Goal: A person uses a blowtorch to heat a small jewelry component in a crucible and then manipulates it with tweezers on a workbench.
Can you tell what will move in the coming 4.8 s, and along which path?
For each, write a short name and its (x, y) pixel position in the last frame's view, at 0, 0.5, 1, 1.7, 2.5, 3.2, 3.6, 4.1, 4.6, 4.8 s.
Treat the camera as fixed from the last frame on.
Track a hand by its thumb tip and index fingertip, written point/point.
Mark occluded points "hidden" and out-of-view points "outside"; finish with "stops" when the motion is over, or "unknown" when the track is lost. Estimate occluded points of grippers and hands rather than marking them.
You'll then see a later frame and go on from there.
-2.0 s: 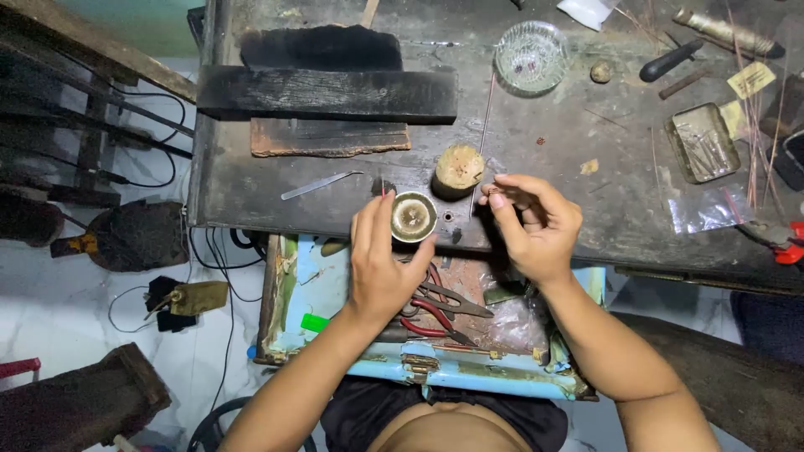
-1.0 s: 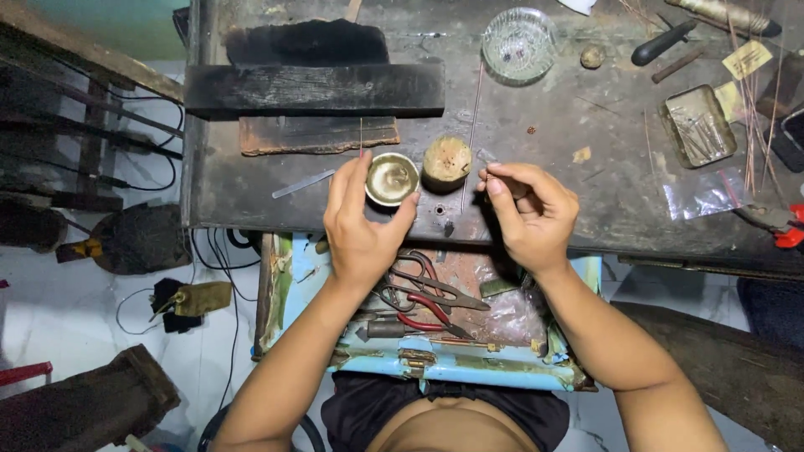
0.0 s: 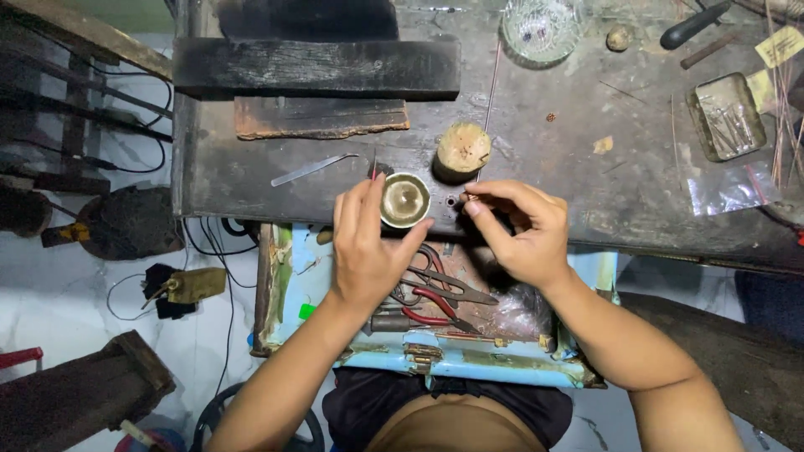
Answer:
thin red-handled applicator: (374, 169) (361, 174) (380, 192) (383, 190) (398, 207) stops
tiny copper-colored jewelry piece: (466, 197) (449, 199) (448, 198) (444, 199) (439, 201) stops
left hand: (428, 220)/(385, 179) (348, 187)/(358, 173) (363, 195)/(363, 197) (366, 193)/(366, 199) (385, 209)/(386, 216) (391, 208)/(393, 211) stops
right hand: (468, 200)/(468, 190) (453, 202)/(452, 189) (450, 203)/(452, 191) (446, 202)/(448, 191) (445, 202)/(446, 194) (443, 203)/(445, 198) (440, 204)/(440, 198) stops

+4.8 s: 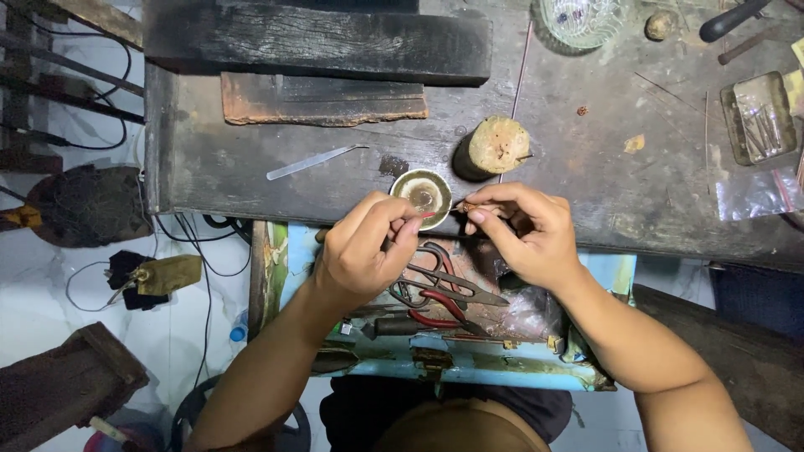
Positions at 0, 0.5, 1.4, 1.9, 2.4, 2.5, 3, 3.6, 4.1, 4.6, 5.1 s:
thin red-handled applicator: (433, 213) (407, 198) (430, 214) (432, 214) (431, 212) (431, 212) (433, 215) (406, 200) (408, 200) (434, 217) (434, 215)
left hand: (419, 214)/(420, 217) (390, 199)/(387, 206) (413, 213)/(415, 221) (416, 214)/(417, 219) (416, 213)/(417, 218) (416, 214)/(417, 217) (419, 217)/(420, 219) (387, 200)/(387, 208) (393, 201)/(392, 211) (419, 218)/(418, 225) (419, 216)/(420, 220)

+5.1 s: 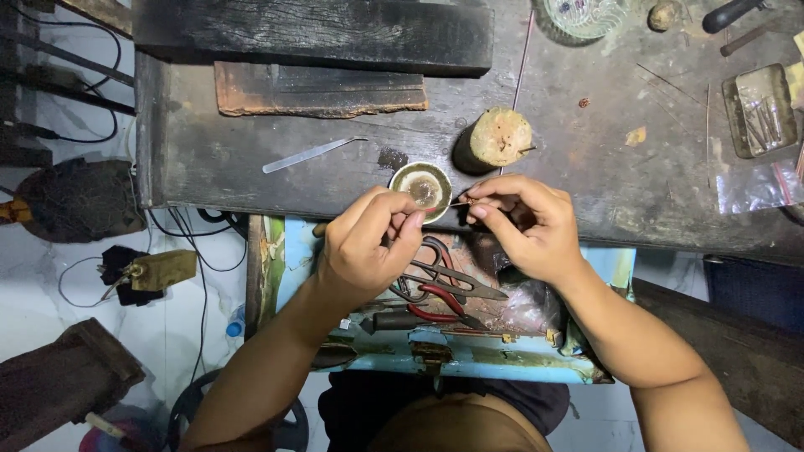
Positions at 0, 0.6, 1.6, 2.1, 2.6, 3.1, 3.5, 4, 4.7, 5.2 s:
thin red-handled applicator: (435, 208) (434, 209) (436, 213) (437, 213) (432, 214) (437, 214) (438, 214) (412, 204) (403, 202) (403, 202)
tiny copper-colored jewelry piece: (470, 202) (469, 201) (471, 202) (471, 202) (471, 201) (470, 204) (470, 204) (471, 204) (418, 24) (389, 32)
left hand: (420, 209)/(420, 214) (421, 211)/(421, 216) (423, 216)/(424, 219) (424, 217)/(425, 219) (417, 216)/(418, 221) (422, 218)/(424, 220) (423, 220)/(425, 220) (397, 206)/(398, 210) (396, 369)/(387, 348) (400, 325)/(381, 303)
right hand: (473, 202)/(474, 195) (471, 202)/(471, 193) (476, 201)/(470, 194) (475, 201)/(470, 193) (467, 200)/(464, 192) (463, 203)/(465, 194) (465, 203)/(466, 196) (472, 202)/(475, 198) (426, 29)/(431, 25) (401, 44)/(388, 27)

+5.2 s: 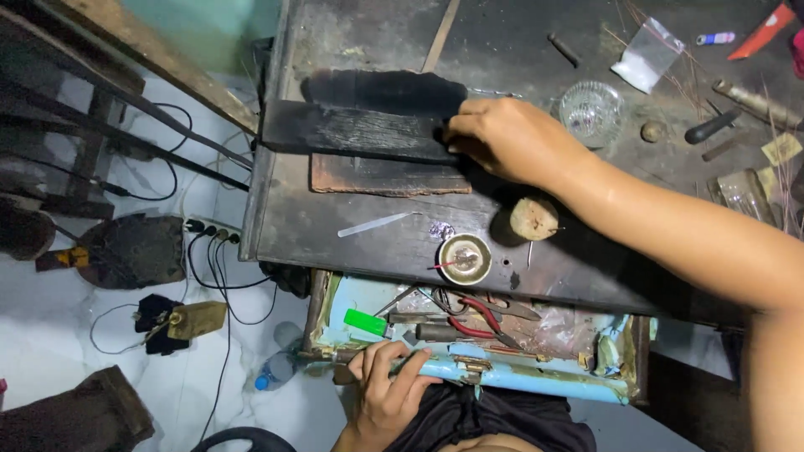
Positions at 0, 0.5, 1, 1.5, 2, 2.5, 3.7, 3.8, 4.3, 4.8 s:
long metal blowtorch: hidden hidden (120, 180) (389, 283) (492, 290) (493, 286) (417, 266) (422, 260) (426, 278) (434, 287)
green lighter: (367, 323) (367, 323) (367, 323) (368, 324) (365, 316) (445, 247) hidden hidden hidden hidden
left hand: (440, 375)/(427, 351) (178, 158)/(175, 135) (126, 191)/(146, 190) (351, 333)/(365, 322) (381, 330)/(378, 308) (442, 216)/(471, 271) (422, 307)/(423, 298) (420, 300)/(423, 298) (420, 322)/(403, 281) (425, 330)/(423, 292)
right hand: (458, 148)/(449, 136) (649, 278)/(643, 267) (487, 428)/(465, 382) (422, 371)/(395, 359) (485, 370)/(465, 363) (475, 375)/(508, 325) (412, 379)/(442, 299) (393, 411)/(388, 387) (386, 430)/(381, 412) (392, 450)/(372, 404)

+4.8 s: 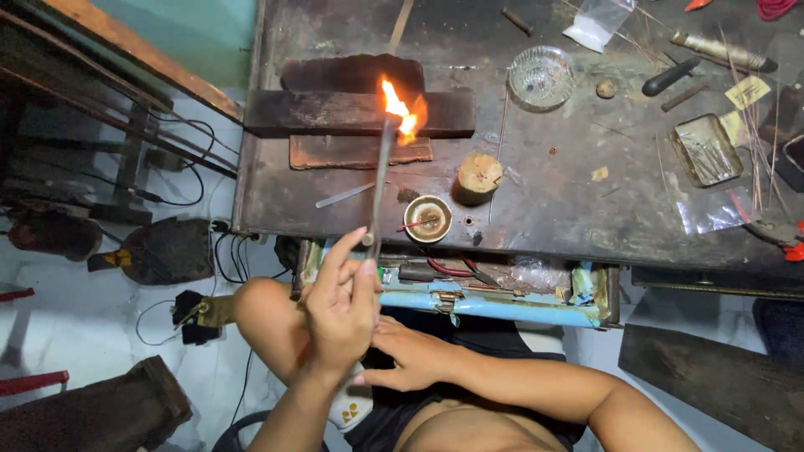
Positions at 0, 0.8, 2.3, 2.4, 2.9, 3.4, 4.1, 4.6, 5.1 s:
long metal blowtorch: (374, 229) (375, 218) (374, 210) (363, 199) (351, 202) (358, 201) (357, 203) (368, 194) (369, 212)
left hand: (368, 265)/(365, 232) (371, 255)/(362, 221) (365, 246)/(365, 214) (354, 237)/(353, 203) (341, 239)/(341, 206) (348, 239)/(349, 206) (348, 239)/(348, 208) (357, 230)/(359, 198) (361, 247)/(360, 219)
right hand: (358, 383)/(345, 349) (363, 399)/(340, 343) (403, 325)/(398, 304) stops

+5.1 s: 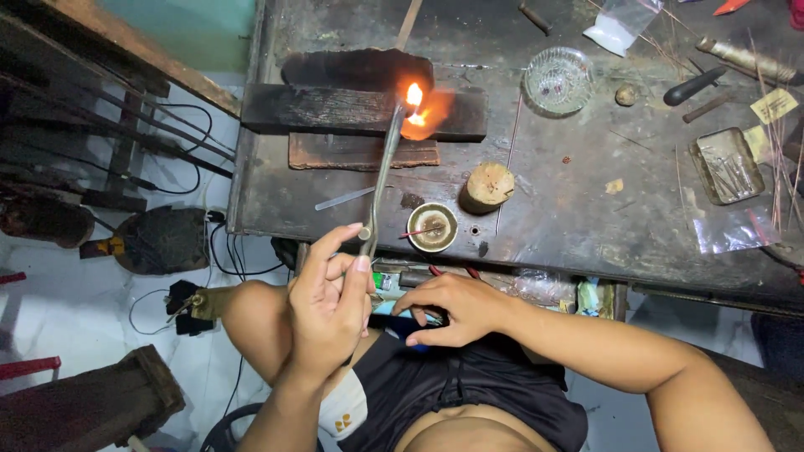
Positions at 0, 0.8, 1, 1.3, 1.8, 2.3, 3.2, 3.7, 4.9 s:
long metal blowtorch: (372, 223) (368, 225) (379, 225) (370, 204) (372, 230) (368, 210) (373, 234) (365, 211) (378, 215)
left hand: (362, 261)/(361, 230) (356, 263)/(359, 231) (368, 262)/(371, 230) (358, 242)/(361, 209) (364, 268)/(361, 237) (362, 251)/(357, 217) (367, 272)/(363, 239) (360, 250)/(353, 217) (371, 254)/(368, 220)
right hand: (408, 344)/(394, 317) (404, 344)/(396, 316) (404, 344)/(396, 316) (403, 344)/(396, 316) (408, 346)/(393, 320) (396, 398)/(356, 338) (398, 404)/(359, 351) (401, 401)/(360, 320) (399, 347)/(375, 305)

